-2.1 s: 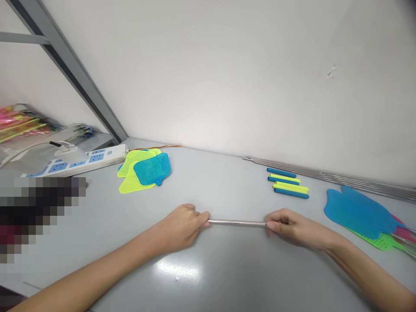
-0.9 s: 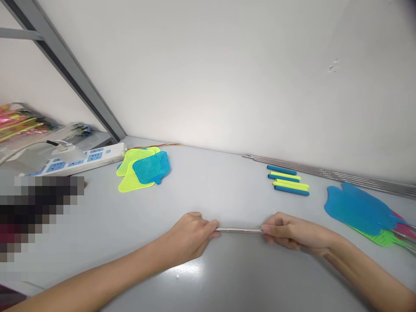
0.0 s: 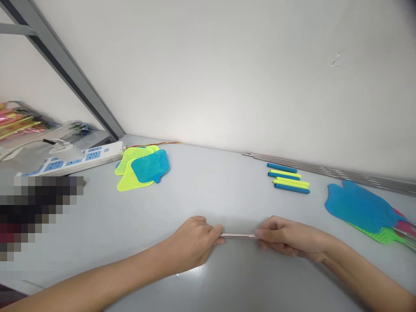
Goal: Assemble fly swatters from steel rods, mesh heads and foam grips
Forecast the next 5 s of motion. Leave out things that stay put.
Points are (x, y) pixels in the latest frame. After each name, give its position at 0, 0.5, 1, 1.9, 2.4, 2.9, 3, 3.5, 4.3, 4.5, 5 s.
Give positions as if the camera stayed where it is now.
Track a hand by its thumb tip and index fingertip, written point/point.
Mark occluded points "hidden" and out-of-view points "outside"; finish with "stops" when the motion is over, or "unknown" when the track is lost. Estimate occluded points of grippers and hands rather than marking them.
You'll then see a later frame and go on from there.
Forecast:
steel telescopic rod: (237, 236) (234, 226) (235, 236) (237, 244) (234, 234) (233, 221) (232, 214) (231, 205) (233, 204) (234, 203) (235, 200)
left hand: (221, 237)/(213, 243) (220, 232)/(212, 234) (211, 233)/(209, 240) (211, 246)/(213, 253) (217, 229)/(217, 234) (207, 212)/(209, 214) (205, 209)/(207, 210) (204, 203)/(206, 203) (203, 200)/(207, 200) (203, 198)/(209, 195) (158, 166)/(152, 157)
right hand: (261, 230)/(267, 250) (261, 225)/(261, 244) (263, 242)/(262, 257) (255, 248)/(258, 266) (254, 240)/(250, 257) (257, 221)/(257, 240) (259, 214)/(259, 229) (262, 207)/(262, 217) (264, 204)/(261, 217) (264, 204)/(260, 217) (263, 206)/(257, 216)

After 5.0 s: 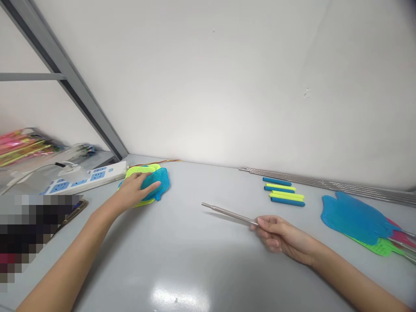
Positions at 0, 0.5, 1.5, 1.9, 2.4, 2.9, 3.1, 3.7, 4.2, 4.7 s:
steel telescopic rod: (233, 215) (236, 213) (247, 190) (249, 192) (255, 189) (248, 196) (247, 198) (245, 199) (245, 200) (245, 204)
blue mesh swatter head: (155, 184) (154, 187) (190, 191) (193, 187) (198, 194) stops
left hand: (161, 183)/(156, 175) (162, 188)/(148, 177) (182, 187)/(185, 181) (185, 190)/(192, 186) (190, 194)/(196, 188) (189, 192)/(195, 186) (189, 193)/(195, 186) (190, 193)/(196, 187) (189, 193)/(195, 188) (188, 192)/(193, 185)
right hand: (260, 219)/(256, 231) (261, 219)/(257, 231) (270, 206)/(262, 202) (274, 205)/(265, 200) (278, 201)/(273, 200) (274, 205)/(267, 200) (273, 205)/(265, 201) (272, 206)/(265, 202) (272, 207)/(264, 204) (272, 209)/(266, 211)

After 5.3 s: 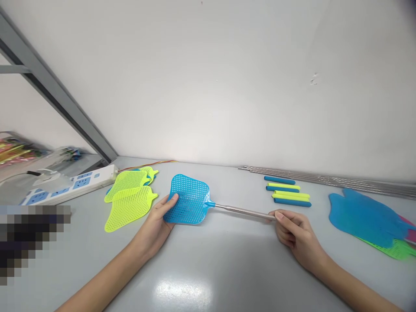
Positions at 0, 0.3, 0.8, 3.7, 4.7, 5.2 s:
steel telescopic rod: (245, 211) (244, 210) (242, 213) (247, 223) (240, 209) (235, 210)
blue mesh swatter head: (187, 200) (187, 199) (179, 201) hidden (180, 215) (178, 213)
right hand: (278, 213)/(271, 219) (276, 211)/(270, 218) (274, 216)/(265, 219) (271, 221)/(274, 237) (305, 183)/(293, 189) (297, 189)/(291, 196)

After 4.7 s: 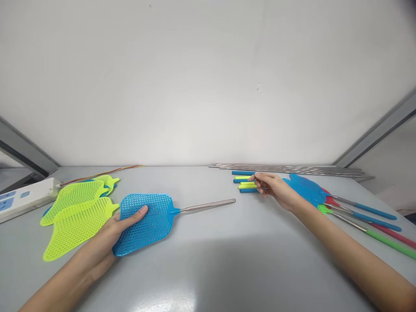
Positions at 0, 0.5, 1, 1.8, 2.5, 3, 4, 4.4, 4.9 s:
steel telescopic rod: (208, 205) (204, 207) (209, 207) (209, 207) (211, 206) (211, 207) (212, 207) (210, 205) (202, 216)
blue mesh swatter head: (146, 222) (144, 221) (153, 219) (153, 219) (153, 219) hidden hidden (154, 220) (140, 233)
blue foam grip: (253, 191) (253, 191) (253, 199) (254, 201) (251, 201) (249, 200) (249, 200) (245, 197) (240, 205)
left hand: (154, 209)/(154, 206) (148, 206)/(135, 194) (153, 214)/(148, 199) (161, 219)/(166, 205) (173, 234)/(184, 213) unknown
right hand: (258, 174)/(251, 181) (254, 180)/(251, 186) (250, 190)/(245, 198) (248, 199)/(247, 199) (246, 201)/(244, 200) (243, 199)/(243, 200) (262, 191)/(266, 201) (261, 193)/(256, 196) (258, 201)/(253, 203)

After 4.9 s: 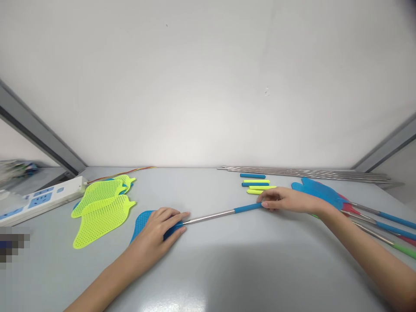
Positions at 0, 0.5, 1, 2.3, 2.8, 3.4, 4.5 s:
steel telescopic rod: (211, 217) (210, 221) (206, 219) (203, 240) (205, 245) (203, 255) (203, 252)
blue mesh swatter head: (153, 229) (149, 236) (147, 237) (140, 247) (143, 254) (136, 265) (136, 266)
blue foam grip: (248, 207) (247, 211) (243, 206) (239, 233) (238, 235) (236, 245) (235, 243)
left hand: (183, 231)/(191, 215) (184, 232)/(187, 230) (182, 232)/(185, 232) (190, 248)/(191, 252) (192, 253)/(190, 260) (195, 260)/(190, 269) (195, 256)/(190, 269)
right hand: (266, 204)/(262, 206) (263, 209)/(260, 209) (260, 200)/(256, 203) (244, 234)/(242, 246) (241, 235)/(240, 246) (236, 242)/(238, 256) (237, 240)/(237, 255)

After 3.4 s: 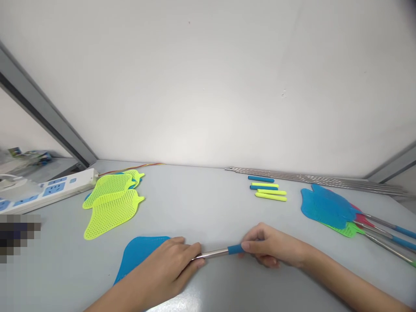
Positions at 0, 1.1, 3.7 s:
steel telescopic rod: (209, 255) (210, 253) (204, 289)
blue foam grip: (244, 248) (244, 246) (232, 286)
right hand: (245, 245)/(246, 260) (246, 244)/(245, 258) (230, 277)/(233, 301)

